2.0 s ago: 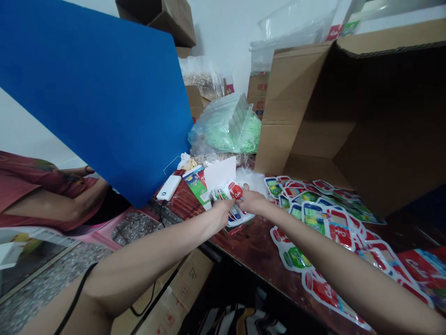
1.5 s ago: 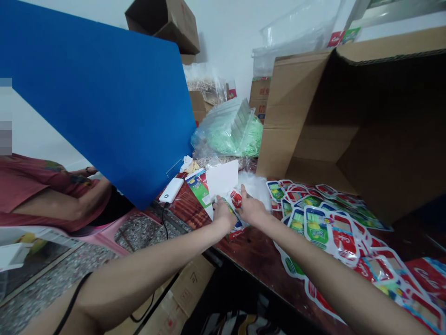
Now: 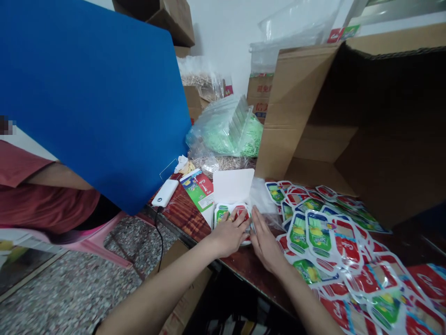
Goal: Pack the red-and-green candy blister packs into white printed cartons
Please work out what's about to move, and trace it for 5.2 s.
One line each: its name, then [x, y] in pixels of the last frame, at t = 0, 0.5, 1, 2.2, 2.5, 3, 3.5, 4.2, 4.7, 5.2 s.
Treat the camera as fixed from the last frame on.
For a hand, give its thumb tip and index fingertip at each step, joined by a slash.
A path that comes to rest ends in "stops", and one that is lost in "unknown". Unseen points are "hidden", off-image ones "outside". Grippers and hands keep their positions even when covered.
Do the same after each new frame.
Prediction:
printed Cola/Sprite carton: [233, 214] [232, 213] [232, 217] [235, 225] [235, 228] [229, 232] [229, 229] stops
left hand: [247, 236]/[252, 221] [224, 212]/[225, 205] [216, 217]/[219, 205] [220, 218]/[223, 210] [217, 221]/[223, 213] [223, 246]/[224, 222] [224, 247]/[229, 230] [221, 247]/[228, 233] [238, 252]/[236, 234] [236, 250]/[237, 238]
right hand: [251, 231]/[252, 209] [247, 231]/[242, 213] [249, 228]/[244, 217] [248, 231]/[242, 208] [248, 240]/[241, 219] [241, 255]/[237, 223] [241, 246]/[236, 226] [251, 251]/[248, 242] [255, 256]/[245, 243] [258, 256]/[245, 245]

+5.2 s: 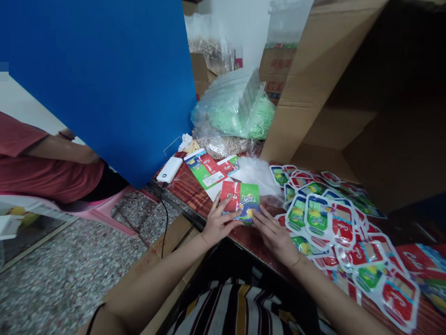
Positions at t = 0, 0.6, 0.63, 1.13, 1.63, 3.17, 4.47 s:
printed Cola/Sprite carton: [240, 202] [242, 204] [244, 205] [260, 214] [234, 195] [226, 175] [226, 175]
second printed Cola/Sprite carton: [210, 172] [210, 172] [210, 172] [212, 173] [127, 85] [296, 261] [272, 250]
left hand: [240, 223]/[242, 213] [230, 210]/[223, 197] [230, 210]/[225, 197] [217, 174]/[215, 178] [166, 147]/[156, 138] [244, 252]/[230, 211] [252, 235]/[249, 228]
right hand: [261, 229]/[251, 218] [262, 211]/[260, 201] [264, 211]/[262, 201] [279, 221]/[283, 211] [250, 193]/[251, 191] [330, 230]/[332, 225] [295, 258]/[285, 242]

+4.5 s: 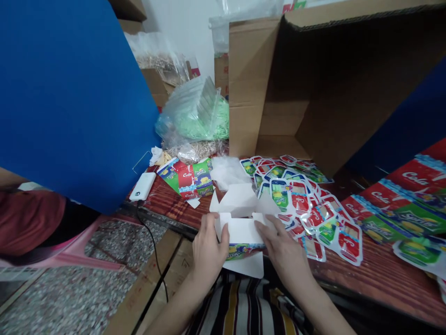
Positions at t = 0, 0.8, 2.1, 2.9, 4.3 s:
second printed Cola/Sprite carton: [240, 233] [241, 227] [241, 234] [240, 230] [216, 232]
left hand: [224, 225]/[220, 220] [232, 224]/[234, 222] [219, 226]/[220, 220] [220, 225]/[219, 215] [172, 225]/[182, 204]
right hand: [264, 234]/[255, 223] [252, 216]/[253, 208] [239, 221]/[229, 202] [246, 213]/[239, 196] outside/[171, 334]

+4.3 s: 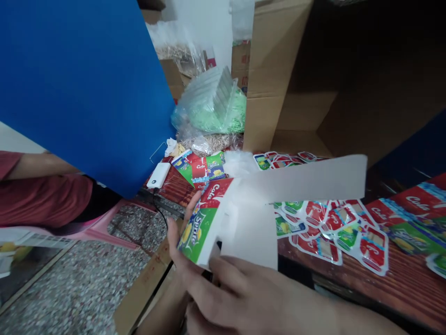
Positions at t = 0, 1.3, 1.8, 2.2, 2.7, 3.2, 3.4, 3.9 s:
second printed Cola/Sprite carton: [233, 221] [244, 200] [244, 200] [243, 201] stops
left hand: [190, 211]/[198, 193] [241, 225]/[242, 214] [240, 224]/[240, 217] [240, 225]/[240, 219] [239, 223]/[240, 220] [233, 222]/[233, 220] [238, 222]/[240, 216] [244, 216]/[244, 216]
right hand: [212, 320]/[192, 306] [257, 227]/[254, 224] [254, 228]/[251, 224] [253, 229]/[251, 224] [253, 228]/[252, 226] [252, 223]/[248, 219] [251, 225]/[248, 218] [252, 225]/[250, 222]

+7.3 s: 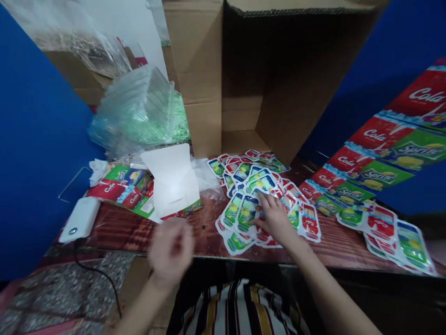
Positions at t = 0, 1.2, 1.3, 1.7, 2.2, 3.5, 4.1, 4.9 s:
bunch of red-and-green candy packs: [240, 212] [236, 250] [234, 255] [231, 252] [236, 227] [229, 226] [224, 234] [226, 233]
red-and-green candy pack: hidden [272, 226] [272, 226] [251, 271] [244, 243] [236, 224] hidden hidden
red-and-green candy pack: hidden hidden hidden hidden [293, 216] [296, 219] [238, 229] [233, 233]
red-and-green candy pack: [304, 221] [304, 221] [304, 221] [304, 221] [304, 221] [304, 221] [304, 221] [301, 202]
right hand: [248, 214]/[255, 191] [270, 222]/[269, 214] [268, 212]/[268, 202] [243, 231]/[249, 209] [254, 219]/[249, 214] [287, 208]/[294, 200] [226, 225]/[222, 214] [302, 216]/[296, 202]

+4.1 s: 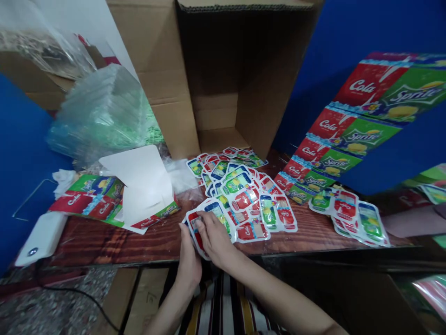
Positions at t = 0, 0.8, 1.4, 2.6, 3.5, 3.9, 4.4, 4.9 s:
bunch of red-and-green candy packs: [199, 233] [202, 232] [202, 231] [203, 232] [184, 236] stops
red-and-green candy pack: [210, 226] [208, 231] [207, 230] [207, 230] [188, 233] [183, 235] stops
red-and-green candy pack: [279, 213] [275, 193] [265, 204] [266, 199] hidden hidden hidden hidden
red-and-green candy pack: [240, 191] [240, 191] [240, 191] [243, 194] [241, 203] [222, 218] [236, 216] [232, 211]
left hand: [191, 224]/[199, 218] [202, 227]/[193, 220] [201, 226]/[193, 221] [200, 226]/[192, 222] [182, 231]/[172, 228] [177, 233]/[168, 231] [178, 232]/[171, 231] [179, 231]/[172, 230]
right hand: [198, 224]/[196, 213] [276, 206]/[271, 194] [259, 194]/[257, 194] [243, 185]/[237, 179] [259, 201]/[247, 199] [233, 208]/[222, 206] [246, 206]/[230, 205] [227, 197]/[228, 204]

